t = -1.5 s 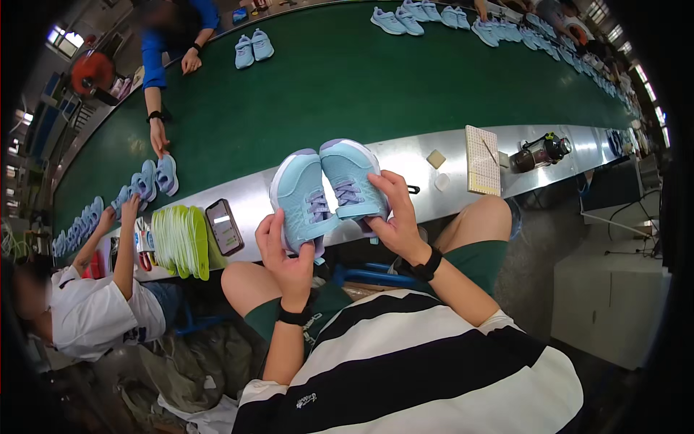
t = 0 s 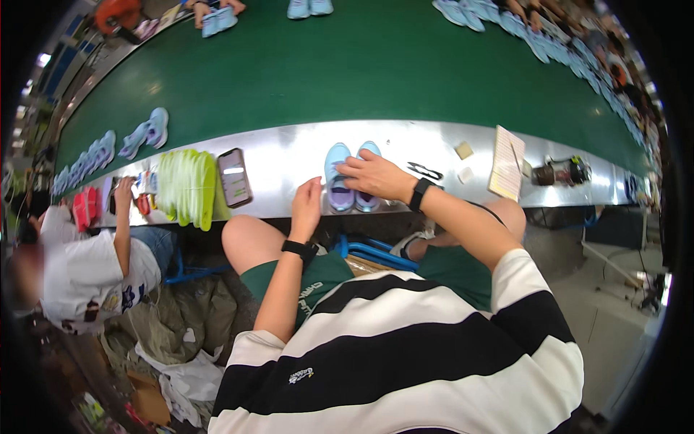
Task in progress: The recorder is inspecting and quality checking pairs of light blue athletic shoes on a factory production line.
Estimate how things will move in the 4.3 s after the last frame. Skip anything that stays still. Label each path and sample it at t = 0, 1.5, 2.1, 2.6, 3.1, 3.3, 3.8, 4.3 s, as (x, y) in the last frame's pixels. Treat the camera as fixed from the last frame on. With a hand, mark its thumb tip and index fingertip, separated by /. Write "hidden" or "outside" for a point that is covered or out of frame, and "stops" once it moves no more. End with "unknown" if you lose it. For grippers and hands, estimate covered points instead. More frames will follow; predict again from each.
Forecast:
light blue sneaker (left shoe): (339, 177) (371, 174) (414, 3) stops
light blue sneaker (right shoe): (369, 177) (385, 141) (441, 11) stops
left hand: (317, 182)/(318, 179) (257, 217)/(254, 207) (281, 217)/(279, 206) (293, 221)/(290, 212) (295, 226)/(293, 217) stops
right hand: (357, 187)/(354, 183) (384, 156)/(391, 148) (412, 91)/(418, 77) (435, 141)/(438, 129) unknown

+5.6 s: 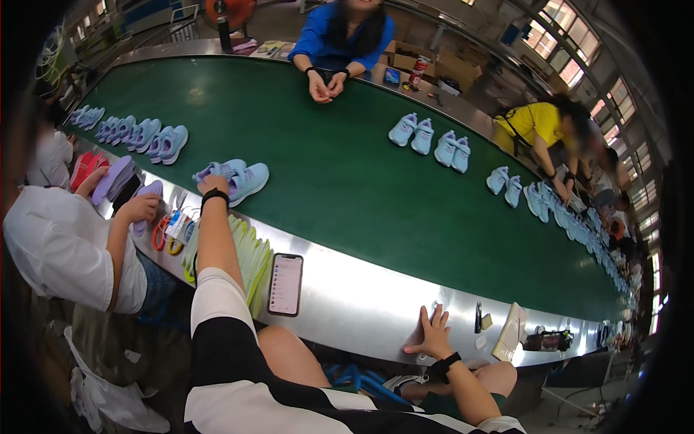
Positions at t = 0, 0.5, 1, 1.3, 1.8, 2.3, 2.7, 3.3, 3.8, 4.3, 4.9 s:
light blue sneaker (left shoe): (221, 174) (356, 225) (419, 350) (417, 345) (467, 355) (462, 355) (457, 352) (472, 366) (418, 341) (435, 375) (424, 385)
light blue sneaker (right shoe): (246, 182) (375, 236) (440, 340) (445, 346) (494, 354) (488, 358) (478, 351) (479, 352) (440, 334) (452, 354) (439, 361)
left hand: (228, 180)/(221, 179) (346, 242)/(337, 226) (394, 362)/(381, 343) (379, 346)/(380, 330) (412, 368)/(411, 332) (432, 349)/(412, 322) (427, 352)/(408, 325) (429, 378)/(425, 352) (395, 329)/(389, 328) (422, 332)/(420, 327) (407, 346)/(400, 331)
right hand: (402, 353)/(425, 309) (405, 346)/(426, 305) (418, 351)/(431, 332) (428, 351)/(429, 336) (458, 366)/(479, 343) (471, 356)/(474, 328) (460, 356)/(468, 327) (449, 367)/(481, 337) (409, 344)/(441, 323) (439, 373)/(460, 349) (435, 383)/(449, 358)

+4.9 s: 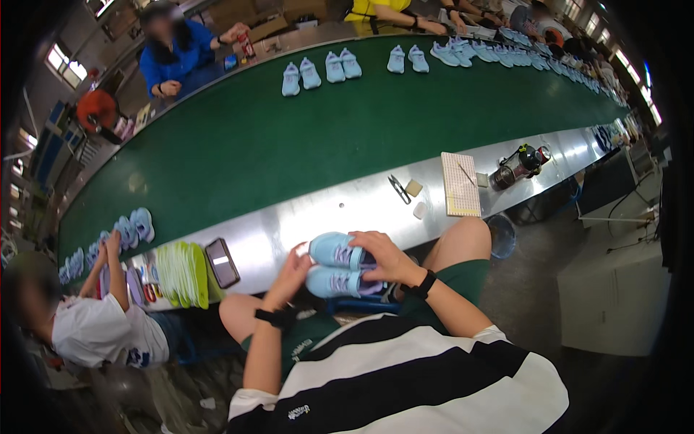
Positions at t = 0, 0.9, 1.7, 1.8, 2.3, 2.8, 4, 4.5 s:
light blue sneaker (left shoe): (338, 282) (232, 100) (253, 80) stops
light blue sneaker (right shoe): (340, 252) (254, 96) (287, 79) stops
light blue sneaker (left shoe): hidden (141, 232) (141, 232) (141, 232) (141, 232) (141, 232) (157, 213) (267, 233)
light blue sneaker (right shoe): hidden (151, 227) (151, 227) (151, 227) (151, 227) (151, 227) (171, 206) (293, 229)
left hand: (310, 255)/(309, 246) (224, 121)/(240, 132) (312, 282)/(313, 257) (308, 276)/(311, 252) (308, 272)/(313, 256) (324, 279)/(316, 263) (184, 217)/(169, 207) (304, 251)/(283, 229)
right hand: (367, 274)/(352, 244) (365, 269)/(367, 250) (369, 270)/(360, 241) (371, 266)/(360, 238) (376, 274)/(367, 239) (370, 272)/(354, 244) (365, 262)/(357, 242) (311, 240)/(316, 212)

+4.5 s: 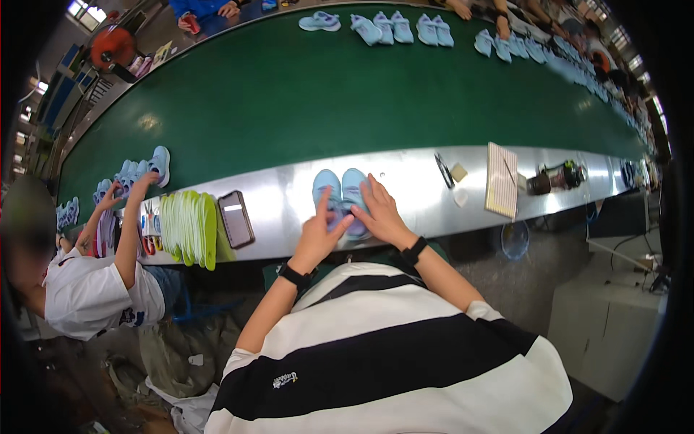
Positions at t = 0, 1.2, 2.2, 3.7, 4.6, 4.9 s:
light blue sneaker (left shoe): (327, 199) (331, 203) (325, 207) (330, 188) (319, 29) (319, 29)
light blue sneaker (right shoe): (356, 199) (387, 195) (362, 200) (333, 159) (345, 27) (345, 27)
light blue sneaker (right shoe): (159, 166) (159, 166) (159, 166) (159, 166) (159, 166) (199, 156)
left hand: (349, 222)/(328, 192) (317, 229)/(308, 199) (324, 227)/(302, 198) (293, 219)/(299, 218) (251, 168)/(249, 165) (209, 172)/(196, 163)
right hand: (355, 209)/(365, 181) (393, 216)/(397, 179) (368, 216)/(374, 183) (341, 176)/(345, 167) (385, 226)/(383, 204) (385, 238)/(384, 207)

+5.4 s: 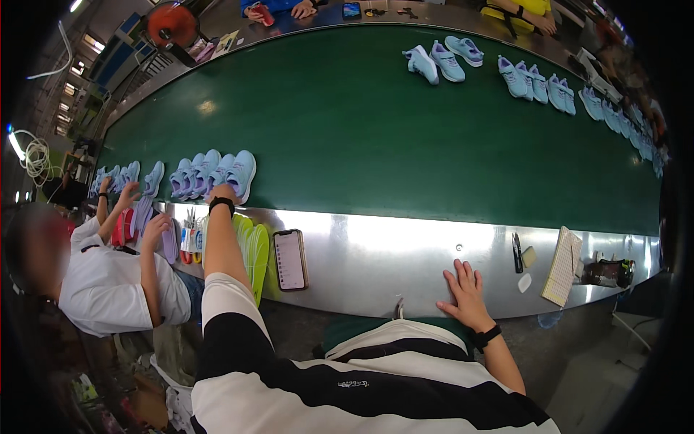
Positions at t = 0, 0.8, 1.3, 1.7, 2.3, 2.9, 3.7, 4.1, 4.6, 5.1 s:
light blue sneaker (left shoe): (221, 176) (241, 175) (420, 279) (409, 275) (396, 261) (391, 257) (391, 256) (396, 244) (432, 186) (449, 83)
light blue sneaker (right shoe): (241, 177) (256, 175) (453, 274) (441, 279) (439, 263) (448, 254) (424, 259) (419, 258) (455, 171) (469, 82)
left hand: (240, 201)/(228, 192) (256, 190)/(249, 174) (394, 294)/(385, 270) (408, 295)/(396, 268) (382, 279)/(389, 265) (381, 298)/(373, 265) (377, 288)/(377, 270) (360, 277)/(366, 269) (362, 281)/(366, 277) (359, 266)/(358, 263)
right hand: (438, 306)/(447, 274) (436, 303)/(445, 271) (452, 277)/(467, 252) (448, 293)/(458, 266) (451, 282)/(446, 258) (448, 299)/(467, 272) (430, 283)/(428, 260) (422, 269)/(421, 268) (454, 172)/(463, 167) (458, 198)/(459, 187)

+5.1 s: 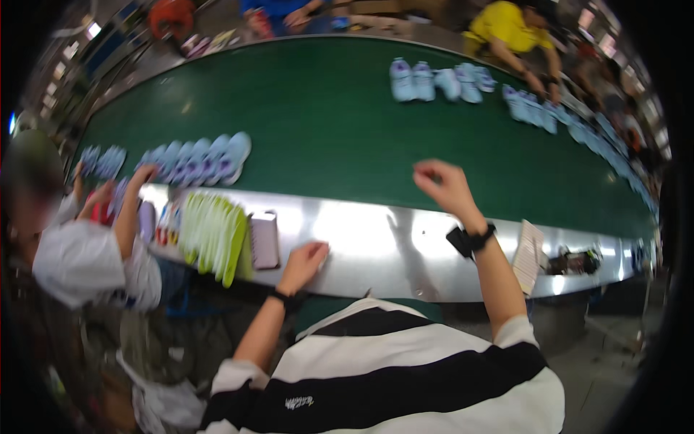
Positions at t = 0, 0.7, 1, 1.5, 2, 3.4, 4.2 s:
light blue sneaker (left shoe): (218, 158) (226, 157) (294, 186) (373, 256) (375, 239) (380, 251) (382, 232)
light blue sneaker (right shoe): (235, 156) (247, 157) (317, 184) (415, 256) (424, 244) (409, 249) (397, 202)
left hand: (325, 248)/(324, 247) (239, 181)/(234, 166) (303, 205)/(296, 186) (357, 272)/(346, 256) (340, 255)/(340, 231) (332, 248)/(340, 250) (328, 256)/(334, 258)
right hand: (417, 178)/(418, 170) (420, 291)/(426, 265) (417, 280)/(425, 258) (410, 268)/(417, 251) (411, 257)/(414, 229) (394, 272)/(381, 264) (386, 227)/(396, 220)

